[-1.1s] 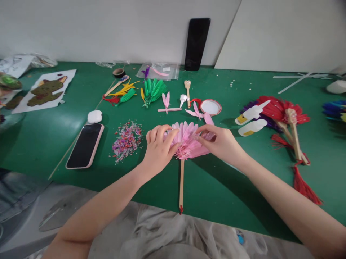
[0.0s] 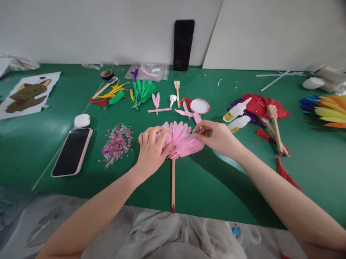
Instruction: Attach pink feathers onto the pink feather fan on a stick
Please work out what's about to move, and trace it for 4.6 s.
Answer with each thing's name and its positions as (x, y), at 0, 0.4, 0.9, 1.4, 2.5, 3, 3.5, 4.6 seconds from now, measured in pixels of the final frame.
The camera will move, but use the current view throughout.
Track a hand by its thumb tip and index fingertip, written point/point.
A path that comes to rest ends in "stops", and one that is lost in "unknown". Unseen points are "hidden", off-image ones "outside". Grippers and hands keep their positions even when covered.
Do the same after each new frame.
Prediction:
forked pink feather pair: (156, 101) (156, 101) (156, 101) (156, 101) (156, 101) (156, 101) (156, 101) (147, 104)
left hand: (171, 143)/(170, 133) (171, 143)/(170, 134) (158, 133)/(160, 126) (146, 121)/(147, 118) (150, 121)/(153, 121) (147, 115)/(145, 112) (153, 108)/(154, 101) (140, 111)/(143, 117)
right hand: (193, 135)/(196, 134) (192, 137)/(193, 134) (208, 123)/(204, 119) (170, 187)/(166, 155) (172, 180)/(166, 155) (197, 162)/(189, 163) (225, 137)/(217, 144) (205, 134)/(208, 138)

